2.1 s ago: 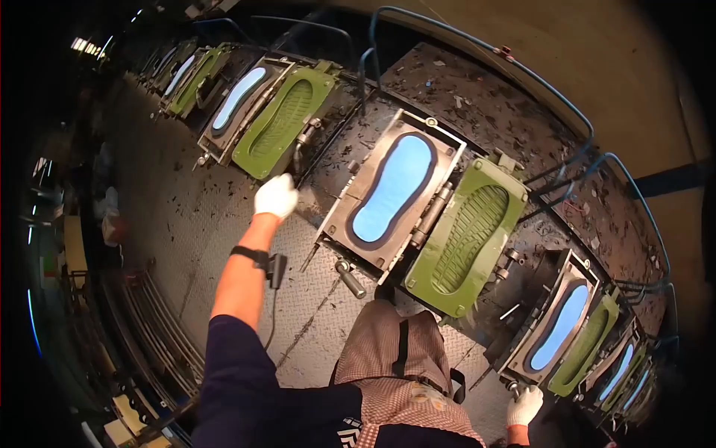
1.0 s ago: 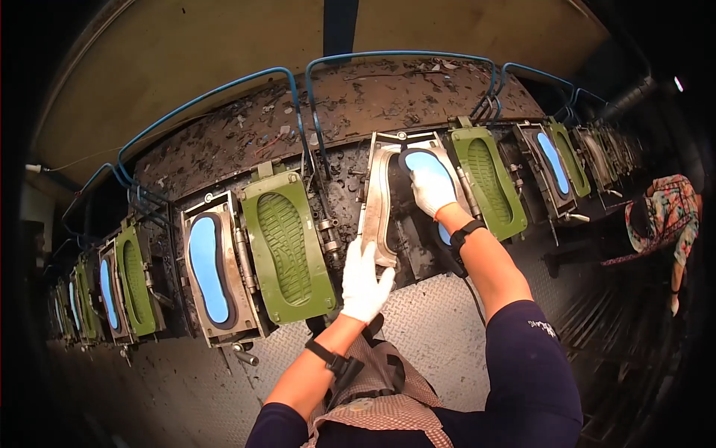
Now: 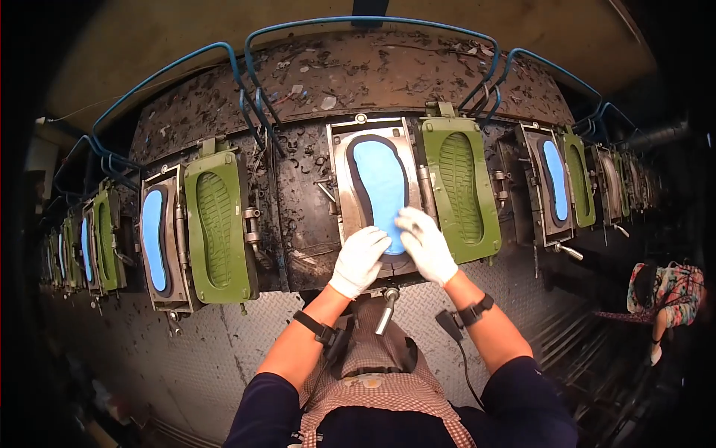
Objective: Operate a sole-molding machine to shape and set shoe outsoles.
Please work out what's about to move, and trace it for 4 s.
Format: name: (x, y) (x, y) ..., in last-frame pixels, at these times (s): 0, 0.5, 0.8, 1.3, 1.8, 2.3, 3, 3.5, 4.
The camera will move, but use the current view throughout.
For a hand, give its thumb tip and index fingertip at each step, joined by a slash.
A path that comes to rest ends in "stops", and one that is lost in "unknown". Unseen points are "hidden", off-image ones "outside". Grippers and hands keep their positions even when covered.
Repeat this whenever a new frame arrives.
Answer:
metal clamp handle: (386, 314) (386, 314) (386, 314) (386, 314) (388, 315) (404, 297) (432, 304) stops
left hand: (374, 258)/(387, 237) (390, 259)/(389, 238) (391, 264)/(391, 242) (391, 262)/(393, 242) (393, 270)/(414, 242) (287, 182)/(299, 187) (270, 206)/(265, 203) (301, 230)/(300, 226) (303, 234)/(296, 222)
right hand: (399, 235)/(399, 214) (407, 259)/(403, 240) (388, 220)/(383, 195) (357, 163)/(359, 149) (398, 299)/(389, 305) (409, 311)/(413, 309) (572, 268)/(572, 259) (580, 265)/(582, 249) (582, 261)/(581, 255)

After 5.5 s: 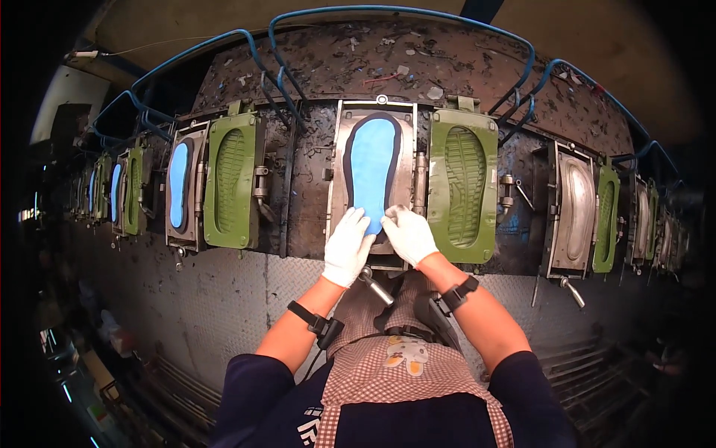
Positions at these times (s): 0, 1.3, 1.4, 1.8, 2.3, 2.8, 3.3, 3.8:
wheeled metal rack: (573, 406) (573, 406) (573, 406) (573, 406) (573, 406) (573, 406) (573, 406) (622, 403)
left hand: (372, 237)/(366, 218) (442, 124)/(425, 107) (485, 131)/(465, 114) (633, 274)/(640, 264) (651, 330)/(650, 329) (664, 319)/(661, 315) (672, 313)/(670, 311) (653, 364)/(645, 360)
right hand: (387, 217)/(389, 214) (494, 366)/(489, 368) (501, 366)/(495, 368) (555, 379)/(552, 379) (565, 374)/(559, 375) (613, 349)/(608, 349) (634, 344)/(632, 344) (609, 444)/(597, 445)

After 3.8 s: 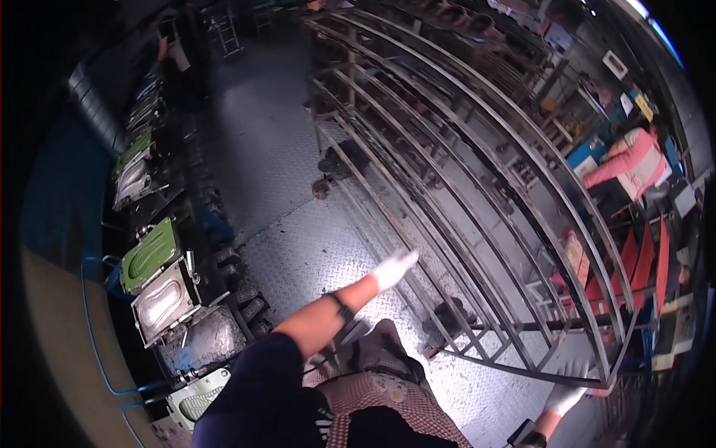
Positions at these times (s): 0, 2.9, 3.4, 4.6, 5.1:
wheeled metal rack: (475, 213) (322, 51) (322, 51) (353, 68) (344, 49)
left hand: (403, 258)/(395, 254) (220, 210)/(220, 219) (207, 173)/(208, 176) (221, 129)/(225, 132) (210, 121)/(213, 126)
right hand: (586, 376)/(580, 363) (337, 195)/(337, 193) (308, 67)/(321, 60) (387, 110)/(406, 109) (347, 63)/(358, 64)

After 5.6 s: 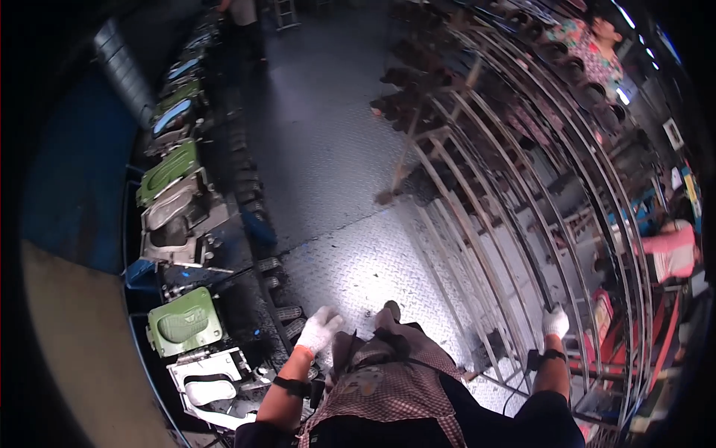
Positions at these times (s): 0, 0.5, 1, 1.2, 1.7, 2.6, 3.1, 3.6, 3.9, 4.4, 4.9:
wheeled metal rack: (520, 246) (482, 184) (465, 139) (449, 127) (425, 96) hidden hidden hidden hidden hidden hidden
hinged metal mold side frame: hidden (179, 135) (179, 135) (179, 135) (179, 135) (179, 135) (178, 122) (177, 106) (164, 96) stops
blue insole with black rim: (172, 114) (172, 114) (172, 114) (172, 114) (172, 114) (180, 109) (179, 104) (178, 102) stops
left hand: (342, 317)/(337, 307) (317, 288)/(312, 280) (297, 221)/(293, 220) (272, 195)/(267, 193) (230, 154)/(224, 154) (211, 113)/(204, 111) (202, 113)/(196, 134) (210, 93)/(199, 120) (200, 92)/(189, 91) (197, 86)/(189, 89) (200, 85)/(191, 86)
right hand: (549, 311)/(555, 312) (512, 234)/(527, 230) (482, 178)/(493, 177) (484, 180)/(493, 179) (396, 121)/(397, 113) (174, 119)/(174, 121) (170, 115)/(170, 117) (171, 114)/(162, 116) (194, 87)/(186, 93) (197, 80)/(190, 85) (164, 112)/(158, 115)

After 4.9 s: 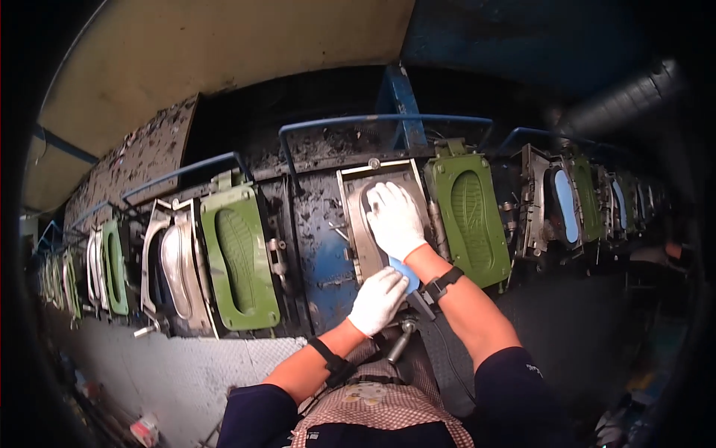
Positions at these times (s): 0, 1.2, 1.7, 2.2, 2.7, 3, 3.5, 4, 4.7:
metal clamp handle: (401, 343) (421, 337) (425, 338) (434, 349) stops
hinged metal mold side frame: (534, 202) (534, 202) (534, 202) (534, 202) (534, 202) (534, 202) (534, 202) (534, 202) (548, 214)
blue insole with black rim: (394, 235) (389, 233) (393, 239) (393, 239) (394, 247) (400, 241) (383, 251) (445, 236) (445, 236)
left hand: (405, 295)/(408, 278) (399, 302)/(434, 275) (298, 212)/(312, 210) (312, 283)/(312, 277) (403, 217)/(393, 195) (409, 194)/(395, 183) (388, 190)/(377, 188) (512, 233)/(509, 211) (565, 256)/(536, 237)
right hand: (372, 209)/(374, 192) (400, 349)/(418, 354) (421, 340)/(426, 346) (423, 286)/(428, 287) (422, 296)/(425, 297) (414, 289)/(418, 287) (559, 291)/(558, 291) (557, 198)/(555, 194) (568, 201)/(568, 184)

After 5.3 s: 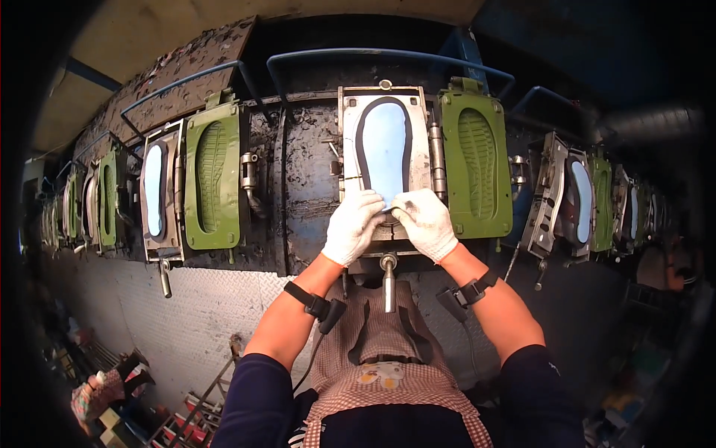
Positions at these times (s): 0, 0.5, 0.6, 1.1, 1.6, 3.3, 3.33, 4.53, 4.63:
metal clamp handle: (389, 287) (389, 287) (389, 287) (389, 287) (405, 269) (452, 273) stops
hinged metal mold side frame: (547, 196) (547, 196) (547, 196) (547, 196) (547, 196) (553, 201) (558, 204) (578, 192) (578, 192)
blue insole with black rim: (385, 155) (388, 153) (384, 157) (393, 158) (387, 156) (410, 162) stops
left hand: (382, 218)/(384, 204) (393, 234)/(398, 215) (388, 235)/(395, 216) (389, 233)/(398, 217) (403, 243)/(422, 202) (537, 251)/(516, 231) (544, 257)/(521, 236) (571, 237)/(575, 229) (572, 238)/(575, 231)
right hand: (398, 214)/(399, 201) (368, 139)/(382, 116) (364, 143)/(378, 119) (386, 132)/(398, 118) (404, 295)/(416, 293) (562, 180)/(560, 176) (563, 180)/(561, 177) (577, 232)/(578, 228) (578, 236)/(579, 230)

